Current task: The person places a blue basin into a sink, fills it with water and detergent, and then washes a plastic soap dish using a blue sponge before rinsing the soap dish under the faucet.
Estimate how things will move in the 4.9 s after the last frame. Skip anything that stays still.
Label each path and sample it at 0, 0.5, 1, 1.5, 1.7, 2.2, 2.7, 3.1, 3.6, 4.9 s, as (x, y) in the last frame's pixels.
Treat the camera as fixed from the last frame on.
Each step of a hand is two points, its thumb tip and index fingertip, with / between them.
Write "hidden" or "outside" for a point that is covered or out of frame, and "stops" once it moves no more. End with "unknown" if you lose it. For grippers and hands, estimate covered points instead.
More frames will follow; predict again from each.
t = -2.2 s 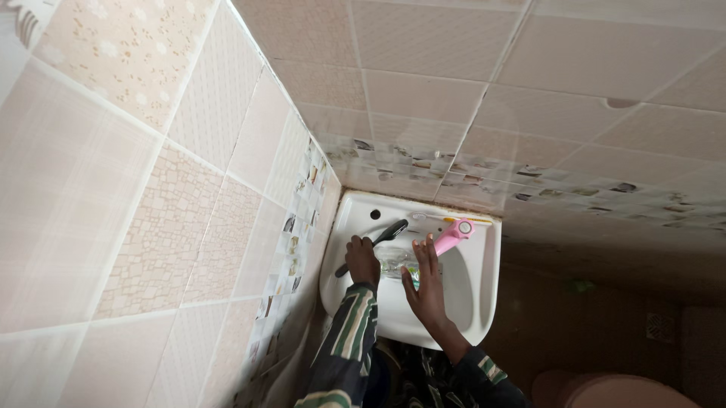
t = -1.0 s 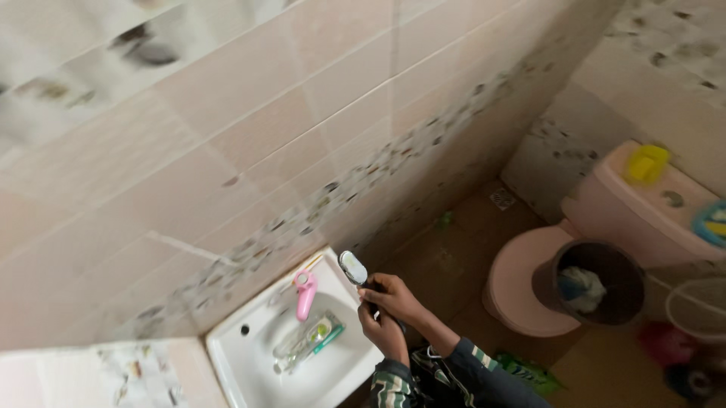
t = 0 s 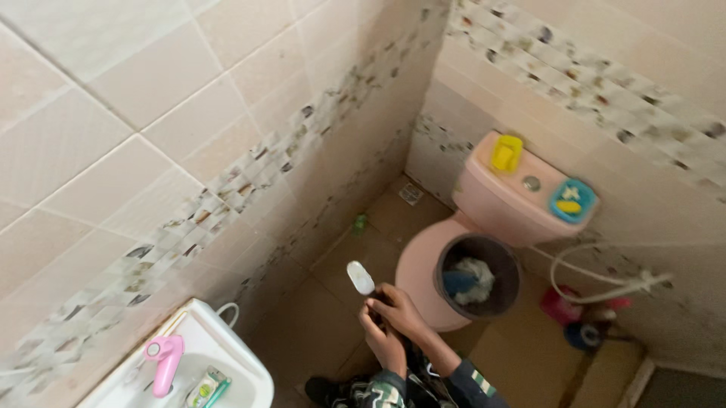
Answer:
black-handled brush with white head: (371, 299) (367, 301) (406, 294) (429, 276) (429, 272) (435, 263) stops
green and white toothbrush: (217, 396) (217, 396) (217, 396) (217, 396) (217, 396) (217, 396) (217, 396) (217, 396) (221, 352) (290, 321)
dark gray bucket with mop head: (476, 275) (476, 275) (476, 275) (484, 247) (490, 237) (505, 237) stops
left hand: (384, 306)/(367, 296) (372, 315)/(366, 307) (413, 303)/(407, 296) (432, 282)/(426, 279) (433, 275)/(426, 273) (436, 271)/(432, 270) (378, 314)/(360, 309) outside (201, 394)/(175, 391) (276, 330)/(258, 326)
right hand: (369, 300)/(371, 299) (365, 302)/(363, 304) (420, 316)/(415, 300) (435, 284)/(433, 265) (439, 276)/(440, 254) (437, 285)/(436, 266) (382, 313)/(383, 288) (267, 403)/(253, 383) (208, 375)/(196, 371) (294, 321)/(293, 317)

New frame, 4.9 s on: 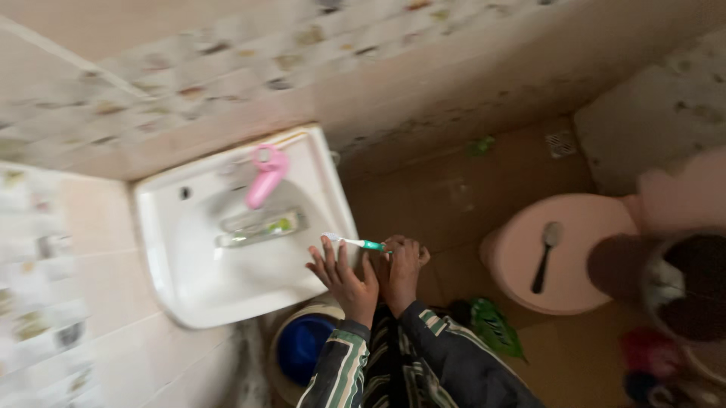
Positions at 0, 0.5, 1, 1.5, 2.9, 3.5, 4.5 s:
green and white toothbrush: (363, 244) (517, 253) (521, 246) (532, 245) hidden (533, 244) (533, 244)
yellow and white toothbrush: (270, 148) (270, 148) hidden hidden (246, 129) (389, 172) (519, 240)
left hand: (361, 255)/(342, 240) (526, 274)/(525, 245) (524, 264)/(526, 246) (532, 261)/(529, 237) (271, 193)/(228, 164) (381, 214)/(372, 177) (498, 253)/(507, 228)
right hand: (384, 253)/(385, 248) (533, 272)/(538, 255) (529, 262)/(532, 251) (531, 261)/(540, 251) (269, 131)/(257, 120) (404, 196)/(404, 183) (525, 260)/(531, 252)

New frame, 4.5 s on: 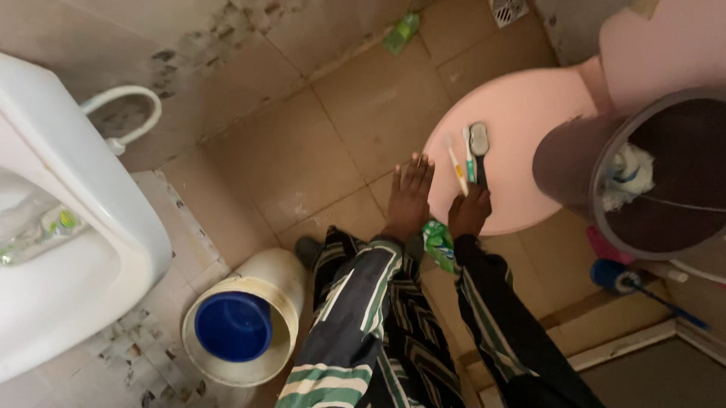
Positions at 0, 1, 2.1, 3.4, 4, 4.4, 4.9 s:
yellow and white toothbrush: (457, 168) (458, 187) stops
small clear plastic bottle: outside outside outside outside (424, 195) (501, 173) (517, 193)
left hand: (419, 197)/(429, 162) (157, 388)/(72, 360) outside outside (377, 259)/(376, 209) (435, 200)/(448, 161) (379, 192)/(377, 150)
right hand: (460, 197)/(468, 186) (228, 317)/(224, 296) outside outside (430, 236)/(446, 223) (496, 201)/(511, 192) (513, 216)/(534, 200)

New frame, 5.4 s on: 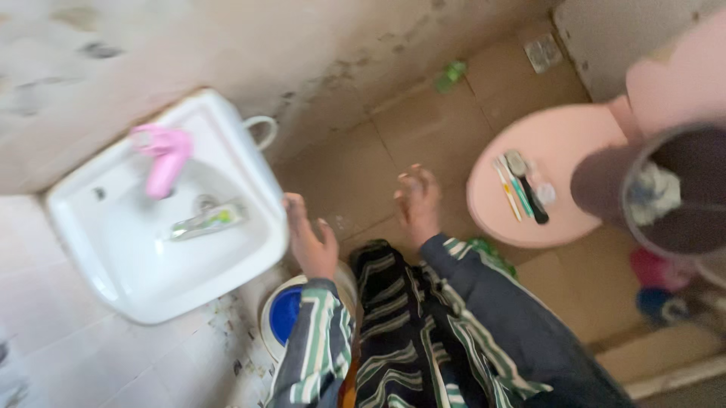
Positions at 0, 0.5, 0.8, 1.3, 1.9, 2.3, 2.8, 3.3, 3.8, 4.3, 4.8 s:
silver and green toothpaste tube: (208, 222) (208, 222) (201, 223) (189, 234) (369, 186) (515, 191) (547, 186) (538, 221) stops
left hand: (321, 223)/(295, 197) (174, 298)/(119, 293) (182, 278)/(129, 272) (184, 262)/(129, 257) (345, 226)/(311, 198) (460, 221)/(454, 184) (486, 221)/(479, 184) (404, 259)/(368, 213) unknown
right hand: (400, 192)/(404, 176) (188, 259)/(170, 243) (218, 239)/(192, 219) (209, 248)/(191, 221) (376, 225)/(395, 192) (503, 221)/(534, 201) (539, 216)/(558, 200) (463, 235)/(481, 203) unknown

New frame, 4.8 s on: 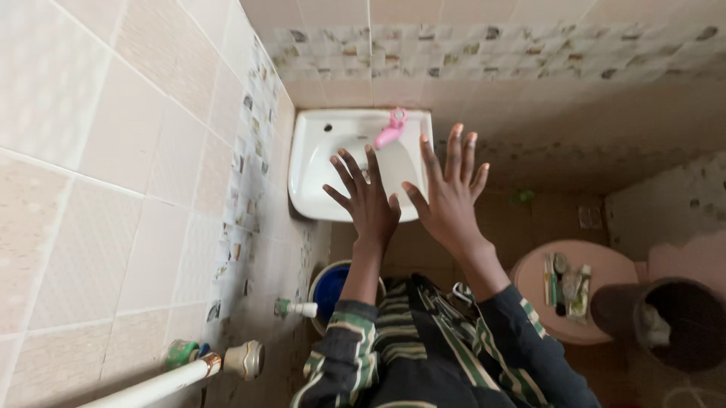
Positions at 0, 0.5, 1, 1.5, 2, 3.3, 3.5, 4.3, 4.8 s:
left hand: (396, 198)/(368, 148) (390, 228)/(364, 189) (404, 228)/(376, 199) (427, 234)/(402, 199) (463, 240)/(440, 202) (462, 264)/(432, 238) (460, 256)/(431, 232) (610, 315)/(612, 272) (578, 312)/(559, 275)
right hand: (407, 186)/(426, 141) (402, 234)/(412, 199) (408, 234)/(424, 206) (452, 242)/(479, 219) (482, 248)/(515, 228) (472, 264)/(486, 233) (469, 258)/(482, 226) (603, 323)/(643, 320) (580, 317)/(607, 299)

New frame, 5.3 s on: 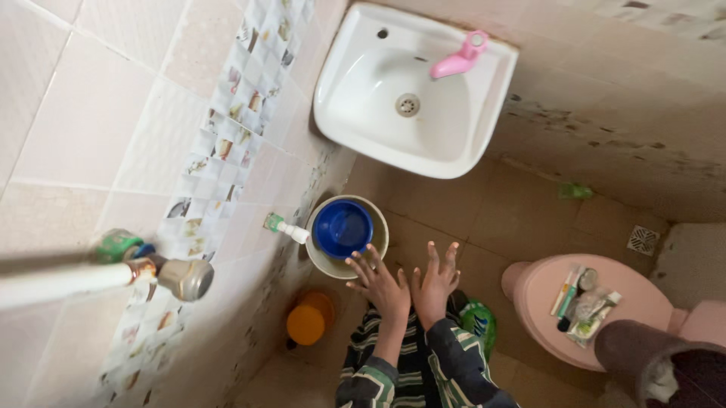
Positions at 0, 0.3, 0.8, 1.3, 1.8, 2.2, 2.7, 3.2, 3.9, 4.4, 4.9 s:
blue plastic basin: (343, 229) (343, 229) (343, 229) (321, 219) (322, 229) (326, 234) (324, 235) (324, 223) (353, 218) (379, 214) (409, 192)
left hand: (399, 268)/(368, 244) (352, 260)/(318, 245) (342, 233)/(314, 229) (337, 242)/(310, 237) (308, 247)/(304, 249) (312, 240)/(311, 244) (311, 242)/(309, 248) (322, 254)/(319, 255) (347, 253)/(342, 245) (367, 248)/(363, 241) (377, 213)/(366, 208)
right hand: (415, 267)/(432, 243) (368, 256)/(371, 230) (352, 235)/(355, 216) (355, 233)/(357, 212) (350, 245)/(359, 230) (354, 241)/(359, 237) (352, 241)/(358, 243) (358, 241)/(362, 230) (388, 232)/(395, 222) (423, 221)/(429, 204) (454, 191)/(462, 161)

